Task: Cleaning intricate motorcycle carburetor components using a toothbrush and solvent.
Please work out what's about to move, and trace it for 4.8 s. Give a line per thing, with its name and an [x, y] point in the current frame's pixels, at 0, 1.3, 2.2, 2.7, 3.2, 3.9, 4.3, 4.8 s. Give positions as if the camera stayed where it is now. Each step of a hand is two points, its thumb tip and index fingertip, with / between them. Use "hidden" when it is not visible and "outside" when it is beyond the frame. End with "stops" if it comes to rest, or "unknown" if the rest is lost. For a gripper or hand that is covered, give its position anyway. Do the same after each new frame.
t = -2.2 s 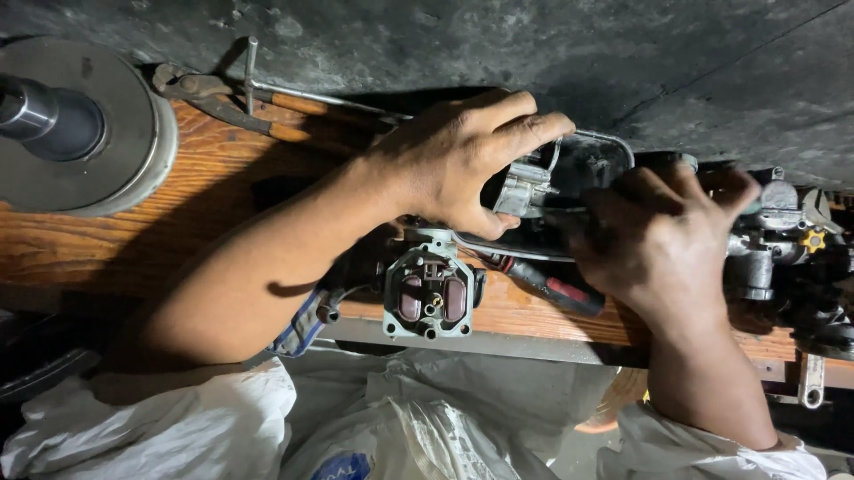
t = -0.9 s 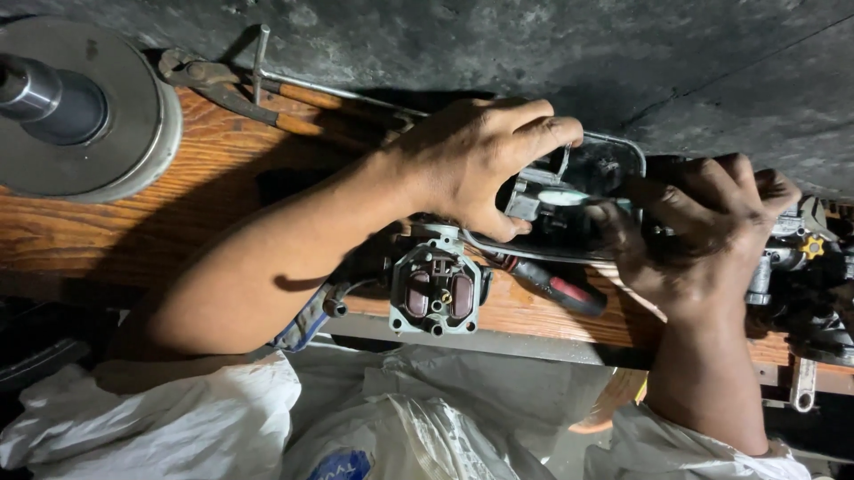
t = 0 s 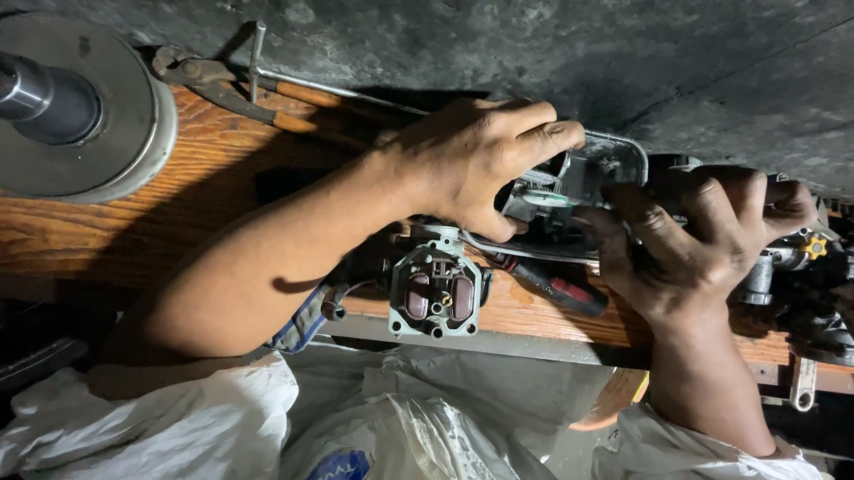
white and green toothbrush: [574, 204] [581, 225] [586, 205] [590, 211] [630, 180] [602, 191] [629, 182] [638, 168]
left hand: [511, 222]/[575, 139] [517, 224]/[576, 143] [526, 227]/[579, 139] [521, 228]/[571, 142] [516, 220]/[572, 148] [510, 202]/[568, 160] [511, 210]/[572, 149] [510, 202]/[573, 146]
right hand: [599, 204]/[615, 200] [607, 225]/[611, 207] [583, 208]/[609, 187] [609, 223]/[630, 203] [642, 184]/[689, 219] [607, 193]/[647, 222] [644, 196]/[677, 223] [644, 169]/[682, 196]

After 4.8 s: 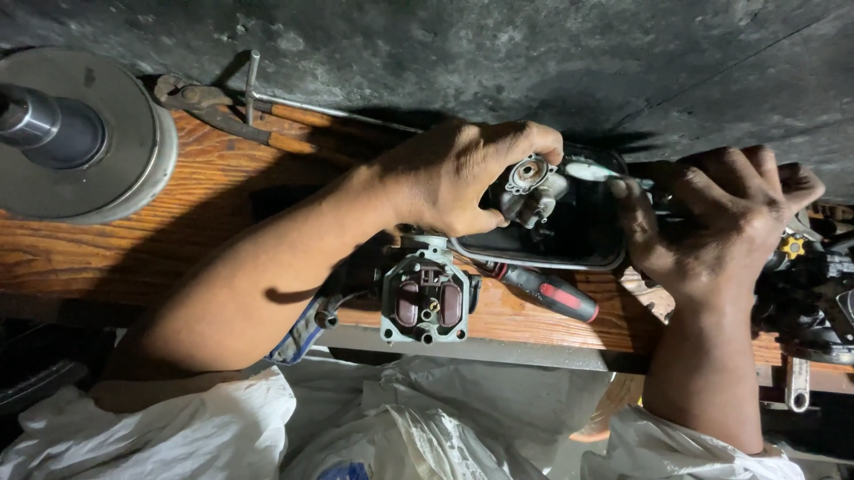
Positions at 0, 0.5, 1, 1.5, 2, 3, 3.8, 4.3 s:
silver metal carburetor float bowl: [531, 189] [526, 179] [526, 181] [529, 194] [532, 195] [551, 165] [554, 149] [557, 163]
white and green toothbrush: [617, 177] [588, 205] [624, 187] [576, 198] [583, 189] [604, 193] [609, 181] [577, 210]
left hand: [496, 213]/[551, 158] [498, 206]/[559, 146] [503, 216]/[557, 147] [499, 218]/[562, 159] [500, 216]/[566, 157] [529, 178]/[581, 192] [533, 202]/[564, 154] [518, 197]/[561, 141]
right hand: [622, 178]/[660, 202] [579, 193]/[611, 196] [641, 198]/[687, 216] [586, 205]/[596, 192] [609, 211]/[617, 182] [608, 189]/[639, 196] [628, 186]/[643, 194] [567, 206]/[599, 209]

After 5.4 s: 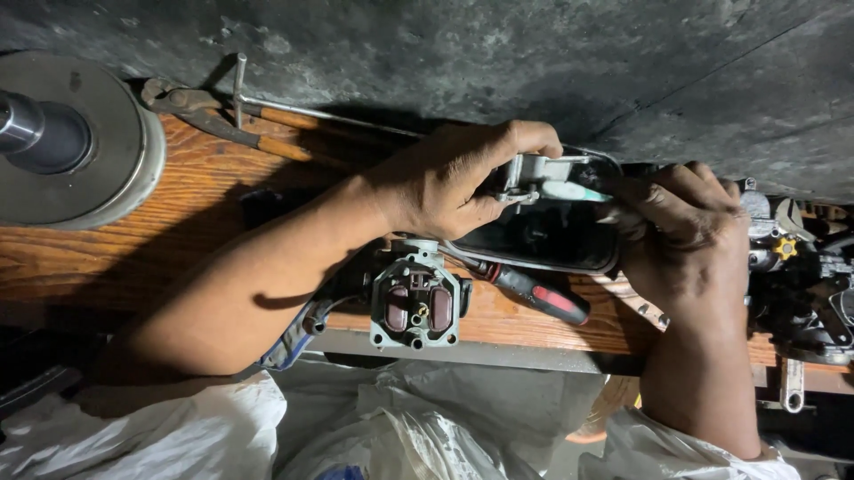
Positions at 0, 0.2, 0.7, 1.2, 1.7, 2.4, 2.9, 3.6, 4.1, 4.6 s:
silver metal carburetor float bowl: [540, 175] [540, 172] [537, 168] [531, 191] [525, 206] stops
white and green toothbrush: [592, 196] [608, 199] [594, 205] [588, 214] [594, 206] [602, 199] [598, 201] [587, 207] [616, 200] [602, 215]
left hand: [494, 199]/[553, 150] [500, 199]/[552, 146] [503, 199]/[547, 136] [510, 188]/[549, 172] [502, 199]/[555, 184] [503, 202]/[552, 179] stops
right hand: [606, 197]/[600, 182] [638, 197]/[623, 197] [622, 216]/[617, 198] [595, 213]/[633, 218] [606, 208]/[636, 209] [620, 220]/[646, 200] [621, 230]/[655, 216] [591, 205]/[632, 222] [621, 193]/[660, 210] [617, 214]/[657, 232]

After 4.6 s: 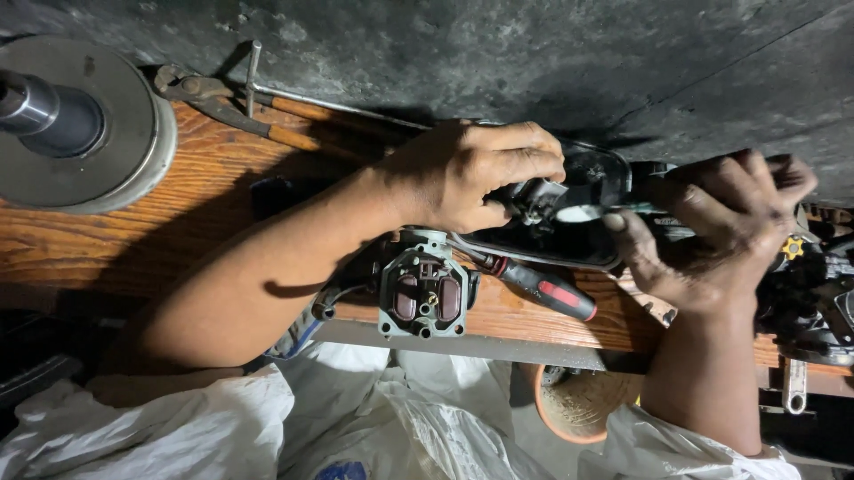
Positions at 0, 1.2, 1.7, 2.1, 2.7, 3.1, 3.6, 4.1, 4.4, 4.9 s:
white and green toothbrush: [610, 211] [607, 202] [646, 190] [580, 213] [573, 215] [577, 214] [573, 212] [582, 209] [588, 209] [573, 214]
right hand: [624, 210]/[664, 229] [593, 188]/[660, 211] [654, 184]/[695, 198] [578, 215]/[605, 198] [582, 220]/[615, 214] [587, 218]/[618, 213] [573, 216]/[602, 204] [587, 213]/[612, 209] [599, 216]/[644, 235] [581, 215]/[611, 219]

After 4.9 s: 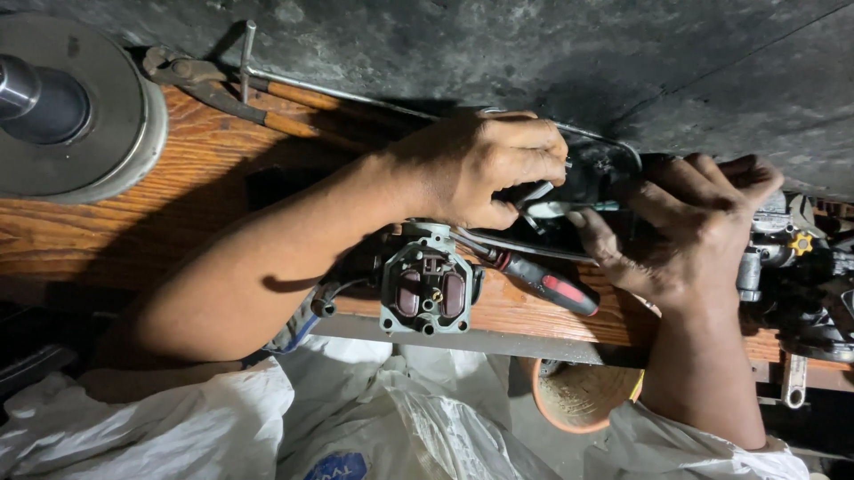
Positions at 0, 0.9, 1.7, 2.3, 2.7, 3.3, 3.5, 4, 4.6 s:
white and green toothbrush: [580, 208] [607, 203] [640, 187] [612, 190] [581, 212] [593, 200] [624, 189] [614, 186] [615, 184]
right hand: [588, 209]/[619, 213] [620, 208]/[660, 224] [639, 184]/[681, 193] [605, 183]/[636, 185] [586, 211]/[609, 213] [595, 209]/[630, 208] [621, 186]/[676, 211] [604, 180]/[651, 189] [620, 178]/[646, 179]

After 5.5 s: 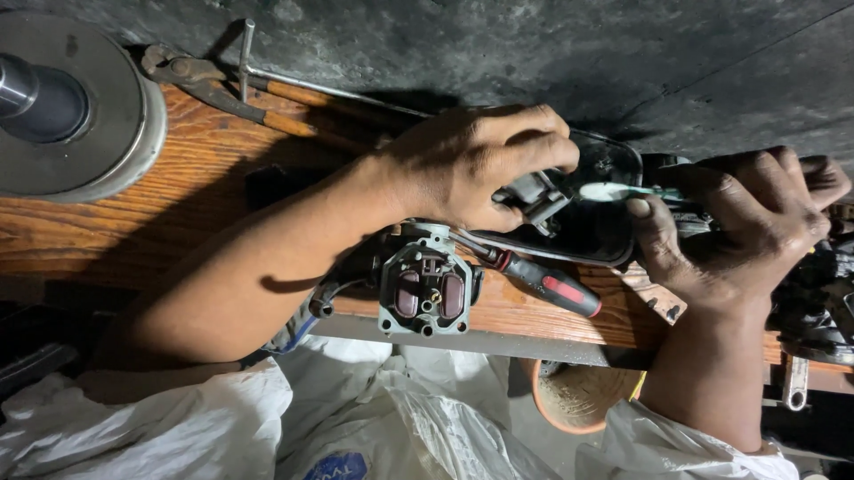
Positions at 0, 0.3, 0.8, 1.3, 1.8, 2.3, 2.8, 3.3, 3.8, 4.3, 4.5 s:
white and green toothbrush: [634, 192] [595, 208] [597, 204] [590, 210] [597, 209] [591, 210] [590, 207] [622, 183] [646, 179] [620, 195] [625, 192]
left hand: [520, 199]/[562, 167] [524, 190]/[548, 174] [521, 197]/[563, 174] [515, 201]/[562, 166] [514, 198]/[549, 172] [517, 205]/[544, 179] [518, 202]/[544, 183] [515, 198]/[547, 172] [519, 193]/[573, 152] [524, 195]/[561, 158] [523, 199]/[561, 162]
right hand: [634, 192]/[689, 218] [605, 209]/[630, 198] [603, 207]/[633, 188] [598, 223]/[629, 198] [631, 233]/[658, 216] [592, 216]/[642, 229] [603, 215]/[630, 213] [612, 179]/[671, 195] [650, 179]/[706, 197] [622, 196]/[672, 212] [630, 195]/[675, 210]

